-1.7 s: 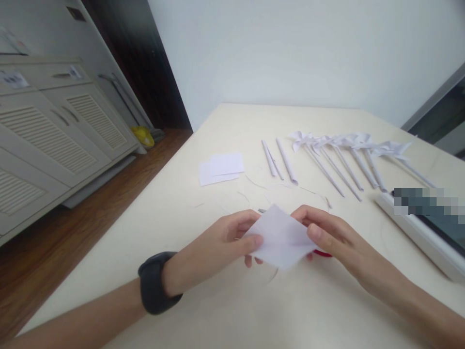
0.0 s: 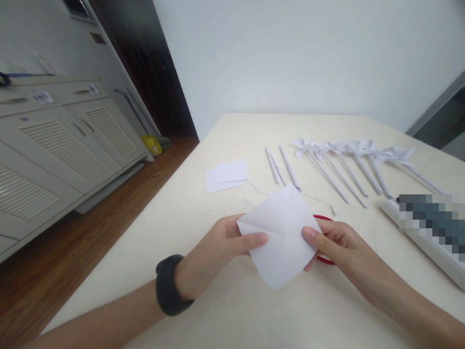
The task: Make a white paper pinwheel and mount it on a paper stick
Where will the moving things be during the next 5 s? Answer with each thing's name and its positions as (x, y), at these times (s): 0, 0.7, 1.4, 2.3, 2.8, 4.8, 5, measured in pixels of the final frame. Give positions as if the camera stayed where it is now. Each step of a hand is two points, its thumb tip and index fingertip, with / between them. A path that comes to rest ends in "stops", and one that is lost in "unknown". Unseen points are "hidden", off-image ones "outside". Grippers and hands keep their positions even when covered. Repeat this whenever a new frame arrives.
creased white paper square: (280, 236) (282, 235) (256, 198) (220, 172) (226, 181) (253, 195) (251, 196)
red-handled scissors: (318, 233) (318, 233) (305, 231) (313, 230) hidden (291, 269) (289, 272)
left hand: (269, 234)/(279, 224) (267, 231)/(275, 231) (253, 218)/(250, 235) (219, 193)/(201, 223) (225, 202)/(217, 227) (246, 219)/(232, 250) (247, 219)/(232, 252)
right hand: (303, 229)/(305, 260) (300, 233)/(301, 259) (317, 231)/(308, 221) (309, 246)/(313, 244) unknown

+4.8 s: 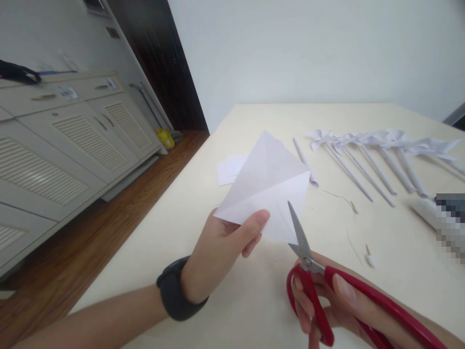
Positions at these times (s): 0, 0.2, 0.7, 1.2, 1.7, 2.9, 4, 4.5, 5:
creased white paper square: (269, 189) (267, 190) (267, 189) (271, 194) (267, 192) (279, 204) (284, 213) (286, 216) (288, 221)
left hand: (262, 214)/(247, 246) (262, 214)/(246, 248) (260, 215)/(246, 249) (263, 218)/(250, 250) (263, 218)/(250, 250) (275, 228)/(255, 267) (282, 240)/(264, 275) (285, 244)/(266, 278) (288, 250)/(270, 281)
right hand: (321, 273)/(296, 302) (321, 271)/(298, 304) (321, 274)/(308, 310) (320, 269)/(308, 309) (313, 274)/(313, 316) (315, 274)/(320, 317) (316, 270)/(307, 309) (316, 268)/(303, 302) (314, 264)/(302, 305)

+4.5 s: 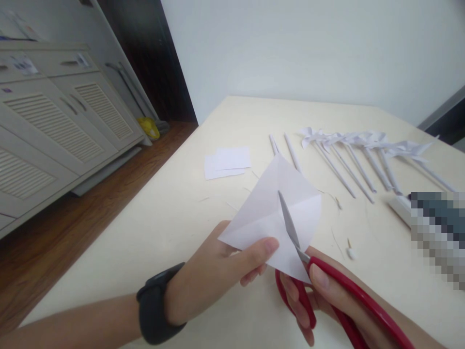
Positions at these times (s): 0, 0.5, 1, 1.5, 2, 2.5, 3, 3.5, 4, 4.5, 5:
creased white paper square: (276, 211) (277, 216) (279, 218) (229, 175) (271, 243) (287, 218) (280, 226) (242, 180) (251, 192) stops
red-handled scissors: (306, 265) (306, 264) (306, 264) (301, 271) (339, 226) (352, 216) (340, 228) (302, 254) (298, 266) stops
left hand: (274, 240)/(253, 275) (277, 246)/(258, 277) (280, 251)/(257, 281) (222, 200)/(206, 217) (258, 246)/(274, 236) (278, 253)/(269, 266) (285, 261)/(261, 289) (248, 203)/(227, 238) (255, 218)/(233, 252) (255, 220)/(231, 254) (257, 221)/(230, 256)
right hand: (304, 263)/(290, 297) (302, 260)/(289, 300) (302, 261)/(287, 299) (306, 277)/(307, 309) (307, 258)/(319, 241) (317, 238)/(331, 235) (311, 246)/(309, 240) (306, 262)/(288, 279) (299, 294)/(290, 288) (305, 279)/(297, 290) (303, 278)/(293, 289)

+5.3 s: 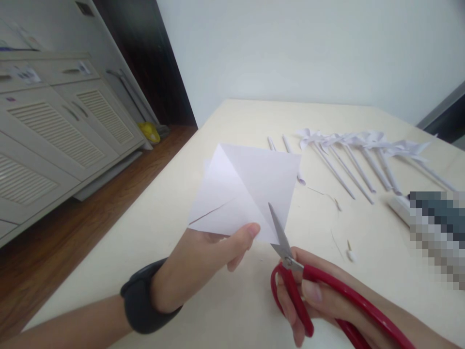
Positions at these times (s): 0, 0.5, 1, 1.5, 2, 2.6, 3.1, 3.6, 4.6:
creased white paper square: (246, 193) (253, 193) (252, 196) (252, 197) (255, 205) (264, 205) (268, 210) (272, 217) (273, 225)
red-handled scissors: (292, 269) (290, 270) (291, 270) (291, 271) (292, 269) (294, 270) (296, 273) (297, 271) (300, 276)
left hand: (253, 224)/(225, 262) (257, 224)/(231, 263) (259, 227)/(231, 266) (258, 226)/(231, 266) (264, 232)/(236, 273) (267, 242)/(235, 279) (273, 250)/(239, 286) (278, 257)/(245, 292) (281, 267)/(246, 302)
right hand: (300, 279)/(289, 292) (297, 282)/(294, 308) (296, 277)/(296, 304) (297, 282)/(300, 309) (296, 273)/(298, 296) (294, 278)/(295, 294) (295, 281)/(274, 285) (292, 280)/(261, 267) (289, 278)/(260, 272)

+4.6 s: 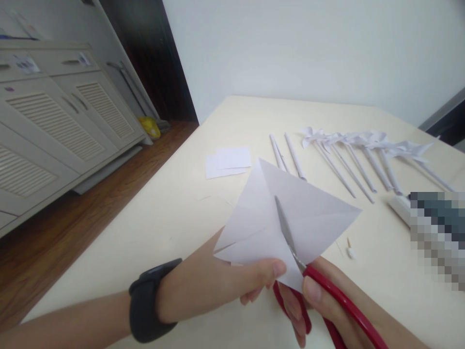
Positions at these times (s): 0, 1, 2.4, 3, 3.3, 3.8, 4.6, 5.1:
creased white paper square: (277, 221) (269, 244) (271, 233) (274, 227) (275, 227) (282, 216) (244, 174) (256, 184)
red-handled scissors: (303, 271) (333, 220) (333, 215) (337, 216) (334, 215) (338, 219) (304, 259) (300, 269)
left hand: (284, 262)/(249, 295) (246, 260)/(242, 270) (262, 239)/(244, 257) (240, 240)/(241, 261) (255, 240)/(245, 259) (288, 261)/(282, 276) (253, 203)/(231, 239) (265, 220)/(244, 254)
right hand: (293, 273)/(263, 267) (327, 243)/(322, 236) (317, 230)/(313, 224) (324, 232)/(326, 244) (323, 232)/(319, 238) (319, 235)/(324, 252) (317, 254)/(288, 290) (309, 288)/(281, 314)

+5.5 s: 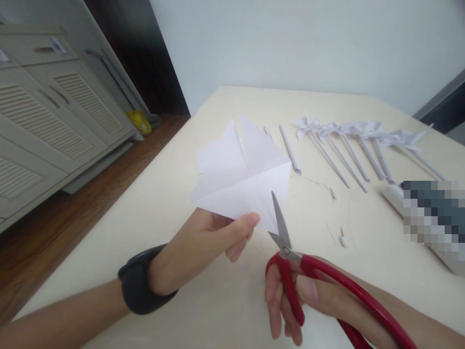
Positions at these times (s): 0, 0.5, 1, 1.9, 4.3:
right hand: (292, 273)/(275, 306) (289, 275)/(274, 309) (288, 274)/(277, 304) (287, 267)/(291, 312) (297, 281)/(279, 304)

